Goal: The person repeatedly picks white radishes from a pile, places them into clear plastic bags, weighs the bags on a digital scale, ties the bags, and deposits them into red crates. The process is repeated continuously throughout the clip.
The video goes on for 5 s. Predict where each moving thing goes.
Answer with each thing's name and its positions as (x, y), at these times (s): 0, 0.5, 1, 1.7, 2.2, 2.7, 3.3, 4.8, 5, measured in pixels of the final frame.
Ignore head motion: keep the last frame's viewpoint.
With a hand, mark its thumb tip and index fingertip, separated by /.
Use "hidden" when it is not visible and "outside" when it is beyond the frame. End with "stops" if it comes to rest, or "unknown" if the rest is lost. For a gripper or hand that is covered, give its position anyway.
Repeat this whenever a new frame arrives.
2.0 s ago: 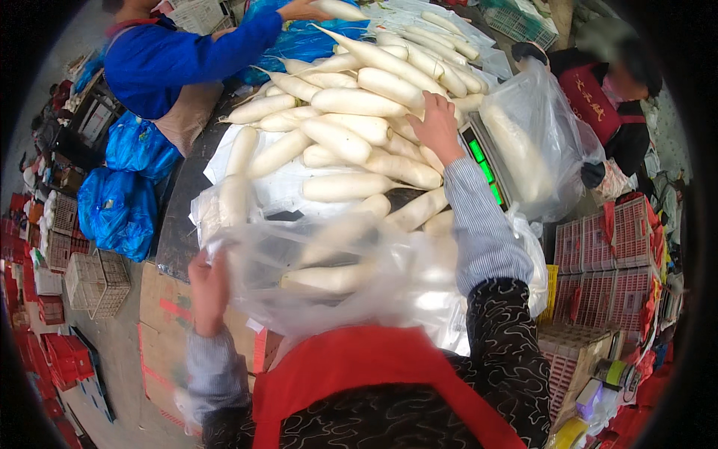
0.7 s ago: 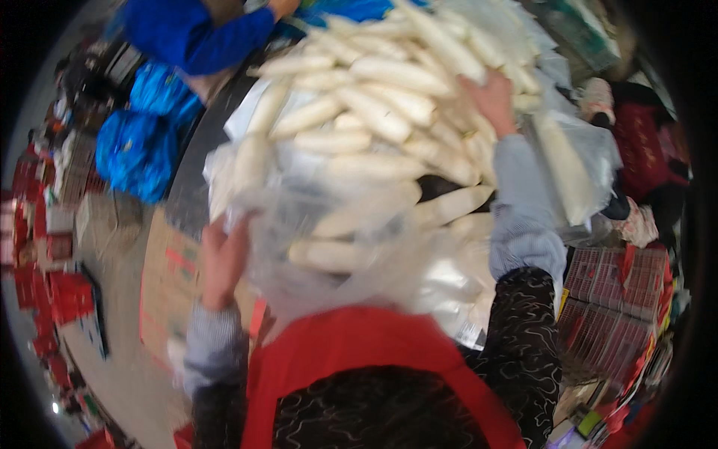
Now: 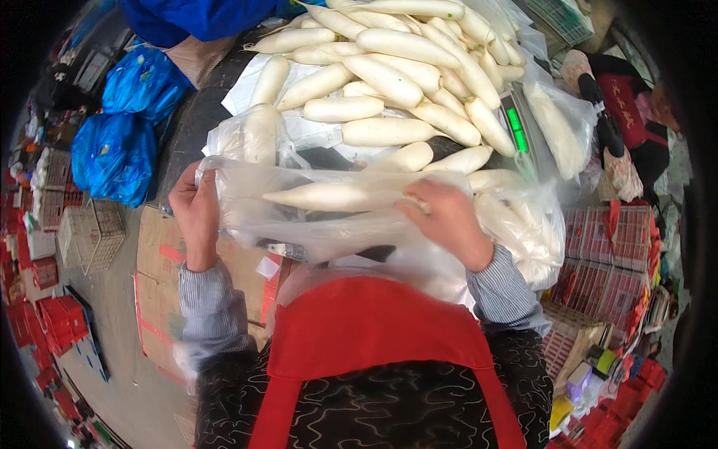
clear plastic bag of radishes: (337, 219) (506, 187) (600, 123) (586, 134) (579, 108) (579, 108) (551, 126) (428, 280) (440, 286)
clear plastic bag of radishes: (556, 126) (556, 126) (556, 126) (556, 126) (572, 168) (502, 150) stops
left hand: (210, 167)/(218, 164) outside/(280, 3) outside/(558, 2) (554, 71)/(546, 71) (556, 53)/(547, 50) (540, 34)/(529, 36) (544, 85)/(531, 75) (324, 245)/(353, 244) (379, 253)/(420, 237)
right hand: (405, 216)/(413, 184) (553, 143)/(543, 149) (641, 155)/(636, 148) (610, 179)/(608, 178) (635, 161)/(633, 147) (636, 166)/(631, 158) (567, 115)/(568, 124) (517, 299)/(505, 268) (516, 311)/(539, 264)

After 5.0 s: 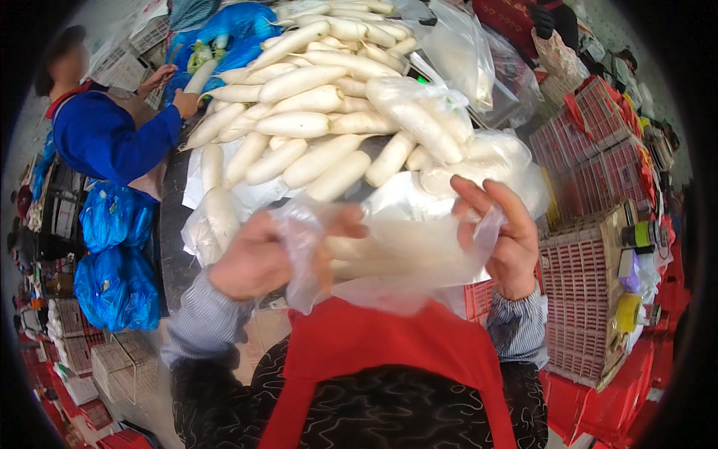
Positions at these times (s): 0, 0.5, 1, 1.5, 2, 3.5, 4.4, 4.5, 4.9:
clear plastic bag of radishes: (387, 254) (377, 252) (371, 235) (364, 238) (368, 242) (404, 249) (418, 252) stops
clear plastic bag of radishes: (420, 117) (420, 117) (420, 117) (420, 117) (420, 117) (420, 117) (370, 206) stops
left hand: (307, 249)/(340, 221) (385, 225)/(379, 217) (320, 174)/(314, 181) (350, 181)/(356, 178) (362, 199)/(361, 192) (370, 239)/(376, 216) (386, 252)/(380, 240) (377, 246)/(375, 240) (393, 224)/(381, 203)
right hand: (489, 237)/(477, 180) (374, 237)/(362, 160) (369, 234)/(368, 231) (387, 206)/(372, 184) (367, 207)/(370, 178) (467, 187)/(472, 176) (445, 165)/(445, 152) (448, 152)/(452, 137) (476, 110)/(476, 110)

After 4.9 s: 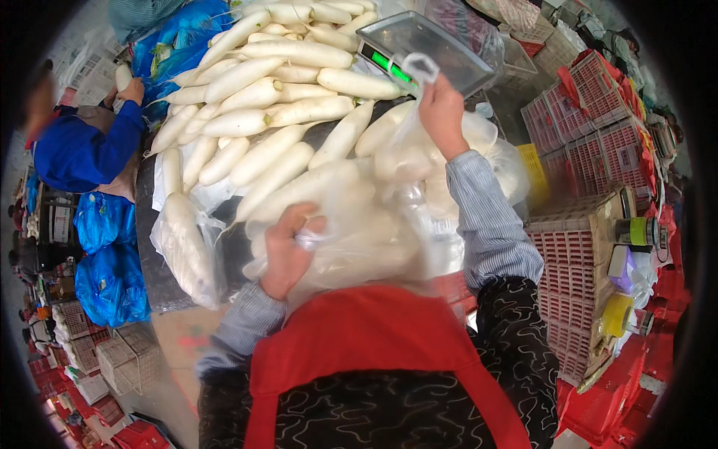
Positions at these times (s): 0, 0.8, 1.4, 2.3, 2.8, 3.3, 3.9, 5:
clear plastic bag of radishes: (357, 253) (346, 248) (231, 365) (332, 391) outside outside outside outside
clear plastic bag of radishes: (320, 200) (310, 211) (179, 368) (314, 425) outside outside outside outside
clear plastic bag of radishes: (413, 152) (288, 170) (137, 352) outside outside outside outside outside
clear plastic bag of radishes: (496, 171) (468, 181) (295, 208) (226, 262) outside outside hidden outside
clear plastic bag of radishes: (188, 247) (188, 247) (184, 260) (179, 278) outside outside hidden hidden
left hand: (323, 225)/(310, 203) (272, 190)/(282, 190) (143, 425)/(142, 416) outside outside outside outside outside
right hand: (427, 86)/(428, 86) (483, 152)/(485, 147) (305, 118)/(301, 109) (164, 246)/(164, 236) outside outside outside outside

